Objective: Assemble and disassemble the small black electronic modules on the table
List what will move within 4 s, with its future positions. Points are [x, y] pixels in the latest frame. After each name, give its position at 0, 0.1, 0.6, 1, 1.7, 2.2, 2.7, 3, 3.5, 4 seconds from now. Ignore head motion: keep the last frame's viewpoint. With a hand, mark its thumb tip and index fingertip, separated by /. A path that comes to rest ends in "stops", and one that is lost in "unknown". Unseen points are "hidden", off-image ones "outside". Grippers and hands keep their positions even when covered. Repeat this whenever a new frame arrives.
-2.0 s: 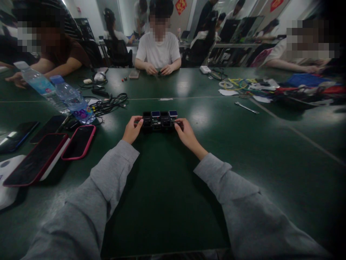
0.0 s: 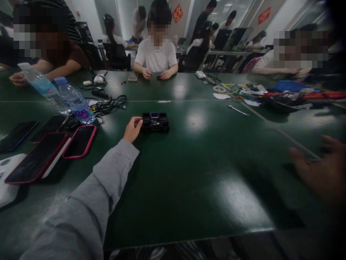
black plastic module case: [164, 122] [164, 122] [167, 123] [171, 128] hidden hidden [248, 150] [186, 127] [172, 116] [172, 116]

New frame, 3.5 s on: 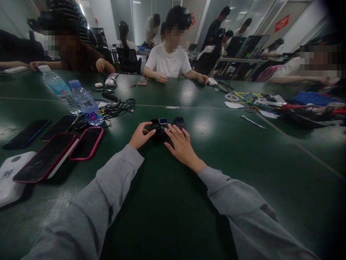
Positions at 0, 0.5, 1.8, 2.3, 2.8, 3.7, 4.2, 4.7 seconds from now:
circuit board with small screen: [164, 126] [164, 126] [168, 130] [169, 131] [168, 130] [180, 142] [237, 165] outside
right hand: [168, 142]/[166, 129] [169, 142]/[166, 132] [168, 141]/[169, 136] [170, 143]/[168, 133] [179, 133]/[176, 130] [182, 150]/[179, 141] unknown

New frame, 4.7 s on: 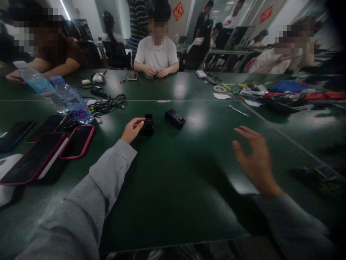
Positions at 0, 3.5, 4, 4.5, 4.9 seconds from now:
black plastic module case: [149, 123] hidden [180, 140] [160, 126] [162, 123]
circuit board with small screen: [323, 179] hidden [170, 147] [153, 133] [153, 131]
left hand: [144, 123]/[145, 120] [142, 119]/[142, 129] [143, 121]/[143, 129] [147, 127]/[147, 124] [149, 133]/[148, 126]

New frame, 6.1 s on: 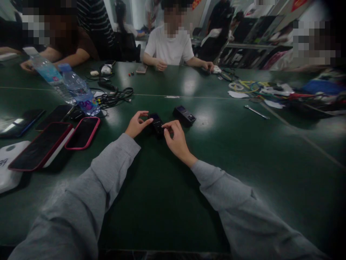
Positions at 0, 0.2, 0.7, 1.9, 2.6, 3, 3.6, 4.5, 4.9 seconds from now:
left hand: [152, 120]/[148, 113] [151, 119]/[148, 113] [151, 118]/[148, 113] [154, 122]/[152, 114] [155, 123]/[152, 113] [155, 124]/[152, 113] [155, 124]/[152, 114] [155, 124]/[152, 113] [157, 130]/[153, 112]
right hand: [166, 129]/[163, 127] [161, 132]/[161, 129] [159, 134]/[158, 131] [162, 133]/[163, 125] stops

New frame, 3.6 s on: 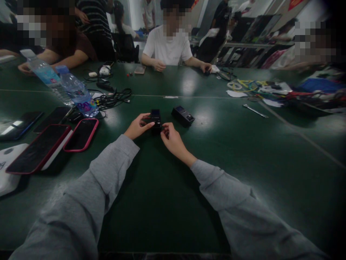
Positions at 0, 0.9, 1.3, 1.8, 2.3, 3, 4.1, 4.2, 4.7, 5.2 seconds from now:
black plastic module case: [156, 121] [155, 120] [152, 119] [152, 119] [152, 119] [153, 118] [153, 119] [154, 118] [140, 109] [142, 114]
black plastic module case: [183, 116] [183, 116] [183, 116] [183, 116] [183, 116] [195, 113] [175, 120] stops
left hand: [153, 124]/[151, 114] [154, 124]/[151, 113] [156, 131]/[151, 113] [155, 129]/[151, 113] [152, 127]/[150, 113] [153, 129]/[149, 112] [153, 128]/[149, 112] [154, 129]/[150, 111] [142, 118]/[135, 103] [142, 121]/[139, 109]
right hand: [162, 133]/[162, 127] [162, 133]/[160, 127] [162, 133]/[155, 127] [171, 127]/[163, 124] [184, 123]/[188, 112] [195, 120]/[202, 110] [177, 126]/[181, 121] stops

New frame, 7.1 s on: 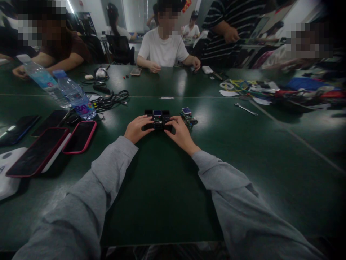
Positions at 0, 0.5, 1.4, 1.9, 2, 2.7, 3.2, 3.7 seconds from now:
circuit board with small screen: [189, 117] [189, 117] [187, 117] [177, 118] stops
left hand: [153, 129]/[154, 122] [152, 129]/[154, 122] [142, 117]/[143, 114] [143, 119]/[144, 115] [144, 119]/[144, 115] [145, 120]/[144, 116] [147, 121]/[147, 117] [148, 121]/[147, 117]
right hand: [166, 131]/[166, 125] [165, 130]/[165, 125] [192, 117]/[189, 112] [179, 121]/[176, 116] [179, 121]/[176, 119] [179, 121]/[176, 120] [178, 122]/[175, 120] [177, 123]/[178, 120]

